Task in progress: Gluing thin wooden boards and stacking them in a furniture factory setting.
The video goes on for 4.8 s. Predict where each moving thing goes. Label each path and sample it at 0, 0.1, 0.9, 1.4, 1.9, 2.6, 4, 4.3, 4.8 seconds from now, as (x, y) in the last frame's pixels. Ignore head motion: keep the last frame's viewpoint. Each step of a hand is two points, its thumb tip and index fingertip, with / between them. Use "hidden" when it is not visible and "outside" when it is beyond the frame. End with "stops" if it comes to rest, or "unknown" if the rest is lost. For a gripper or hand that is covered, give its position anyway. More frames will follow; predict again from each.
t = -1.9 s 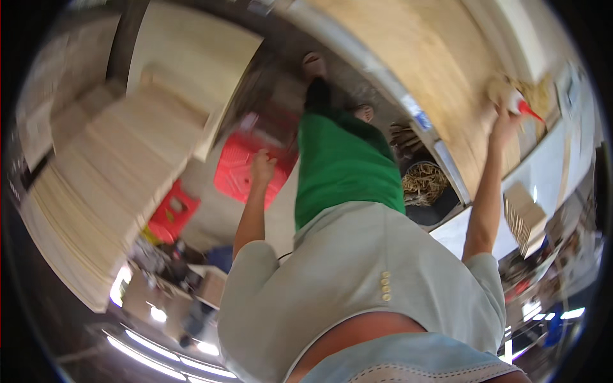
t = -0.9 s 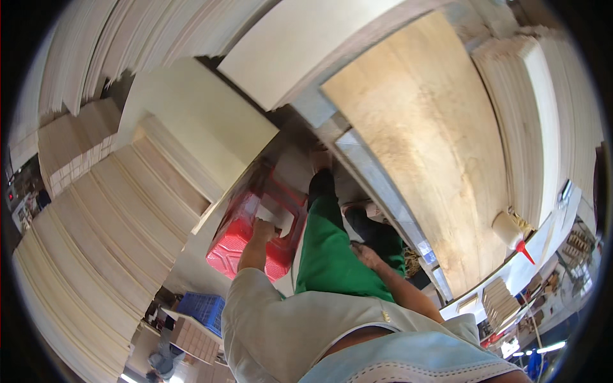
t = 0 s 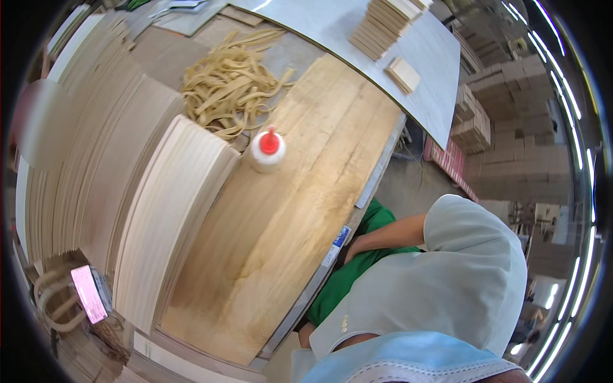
white glue bottle with red nozzle: (267, 150) (267, 150) (267, 150) (243, 179) (254, 225) stops
stack of small wooden boards: (393, 11) (393, 11) (393, 11) (393, 11) (393, 11) (389, 13) (387, 14) (391, 16) (381, 68)
left hand: (311, 301)/(306, 297) (301, 295)/(296, 291) (295, 184)/(236, 172) (263, 176)/(224, 170) (307, 233)/(281, 223) outside outside (398, 3)/(375, 1) (345, 48)/(341, 51)
right hand: (346, 269)/(344, 266) (330, 263)/(324, 258) (383, 208)/(374, 201) (399, 194)/(391, 188) (428, 109)/(414, 107) (415, 33)/(401, 35) (403, 28)/(397, 27) (406, 30)/(399, 29) (423, 76)/(405, 60)

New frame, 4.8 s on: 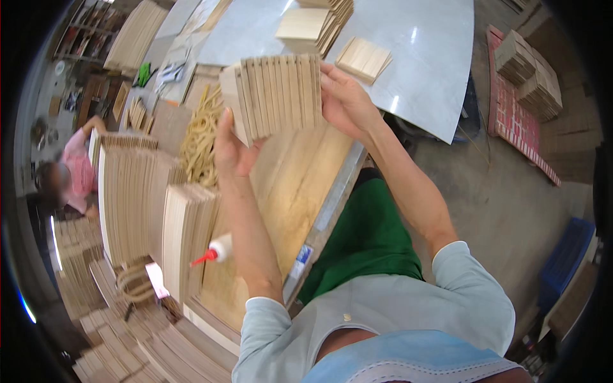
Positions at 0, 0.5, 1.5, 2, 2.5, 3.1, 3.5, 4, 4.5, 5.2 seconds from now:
stack of small wooden boards: (273, 96) (283, 210) (221, 179) (220, 184) (227, 188) (230, 188) (235, 187) (243, 191) (246, 192) (251, 194)
left hand: (219, 111)/(244, 95) (261, 224)/(275, 201) (232, 187)/(236, 183) (229, 193)/(236, 181) (239, 197)/(240, 191) (243, 198)/(243, 189) (247, 198)/(248, 188) (258, 203)/(253, 195) (261, 203)/(257, 196) (268, 206)/(254, 200)
right hand: (322, 74)/(305, 63) (314, 186)/(286, 185) (223, 159)/(241, 149) (220, 163)/(239, 152) (231, 164)/(249, 152) (233, 165)/(252, 152) (239, 165)/(257, 153) (246, 168)/(262, 154) (249, 169)/(264, 154) (255, 170)/(269, 156)

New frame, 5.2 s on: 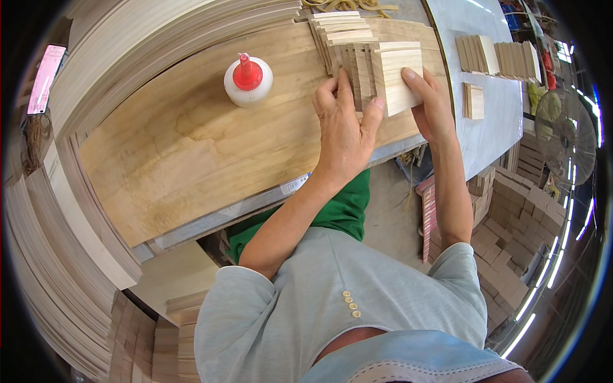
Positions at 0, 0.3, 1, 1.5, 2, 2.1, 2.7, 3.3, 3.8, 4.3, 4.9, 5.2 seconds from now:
stack of small wooden boards: (388, 78) (386, 80) (389, 93) (386, 95) (389, 103) (389, 104) (386, 108) (389, 114) (389, 121) (385, 124) (385, 129) (385, 130)
left hand: (379, 103)/(341, 72) (378, 106)/(345, 75) (379, 120)/(347, 86) (375, 121)/(348, 88) (378, 131)/(350, 96) (379, 132)/(349, 96) (376, 140)/(347, 105) (372, 141)/(349, 105) (371, 148)/(349, 112) (369, 151)/(350, 114) (372, 161)/(350, 119) (373, 163)/(350, 120)
right hand: (407, 67)/(394, 63) (405, 71)/(393, 63) (405, 86)/(395, 77) (402, 89)/(391, 79) (404, 97)/(394, 87) (403, 99)/(394, 87) (399, 105)/(393, 88) (399, 114)/(396, 97) (398, 123)/(398, 106) (393, 125)/(395, 108) (391, 131)/(401, 113) (391, 133)/(401, 115)

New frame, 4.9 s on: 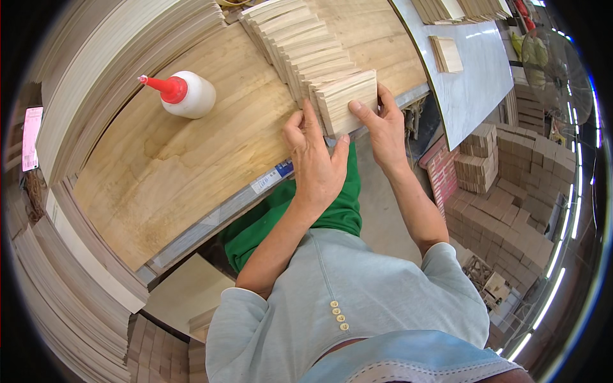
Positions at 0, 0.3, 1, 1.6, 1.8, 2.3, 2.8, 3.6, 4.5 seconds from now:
stack of small wooden boards: (347, 102) (347, 103) (354, 107) (404, 93) (403, 61) outside outside (354, 4) (353, 10)
left hand: (341, 139)/(304, 102) (343, 140)/(305, 102) (349, 147)/(310, 106) (395, 134)/(373, 82) (403, 101)/(373, 48) (377, 17)/(332, 4) (378, 14)/(324, 6) (379, 29)/(331, 14) outside
right hand: (353, 103)/(364, 83) (353, 105)/(364, 84) (359, 109)/(369, 86) (409, 97)/(409, 80) (406, 63)/(409, 49) (362, 1)/outside (359, 1)/outside (365, 9)/(373, 4) (461, 24)/(454, 27)

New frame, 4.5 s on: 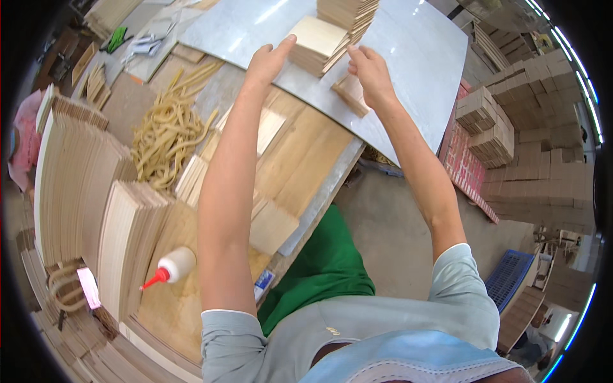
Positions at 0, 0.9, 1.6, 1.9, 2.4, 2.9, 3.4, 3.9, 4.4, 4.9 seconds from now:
stack of small wooden boards: (318, 44) (312, 50) (325, 171) (330, 193) (353, 220) (330, 160) (283, 122) (267, 116) (275, 113) (280, 114)
left hand: (294, 37)/(270, 46) (303, 62)/(278, 34) (304, 203)/(339, 198) (315, 230)/(351, 229) (352, 239)/(326, 175) (346, 176)/(285, 158) (302, 139)/(250, 148) (287, 132)/(242, 140) (298, 131)/(249, 139) (300, 134)/(254, 140)
right hand: (346, 45)/(352, 47) (345, 58)/(327, 54) (376, 153)/(327, 158) (350, 187)/(319, 179) (368, 237)/(341, 166) (352, 155)/(337, 135) (297, 111)/(295, 102) (274, 98)/(279, 96) (285, 94)/(288, 94) (290, 98)/(293, 97)

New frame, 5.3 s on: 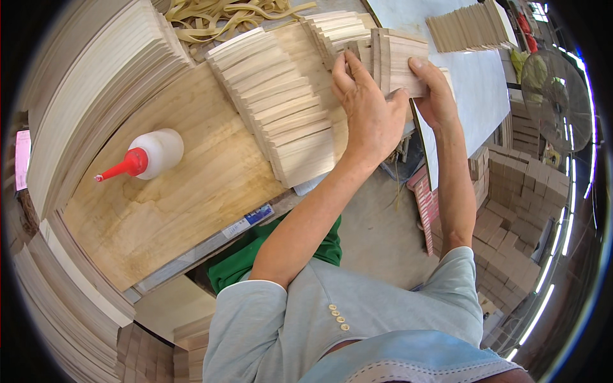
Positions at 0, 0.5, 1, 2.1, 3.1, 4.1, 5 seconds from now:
stack of small wooden boards: (393, 61) (389, 79) (389, 81) (391, 96) (393, 112) (398, 117) (395, 122)
left hand: (401, 91)/(343, 59) (397, 107)/(343, 74) (398, 108)/(343, 75) (390, 126)/(347, 87) (391, 143)/(353, 104) (395, 150)/(360, 110) (395, 161)/(367, 119)
right hand: (415, 59)/(396, 55) (410, 75)/(394, 71) (409, 76)/(394, 71) (406, 93)/(394, 81) (406, 110)/(398, 94) (408, 115)/(403, 97) (404, 120)/(400, 102)

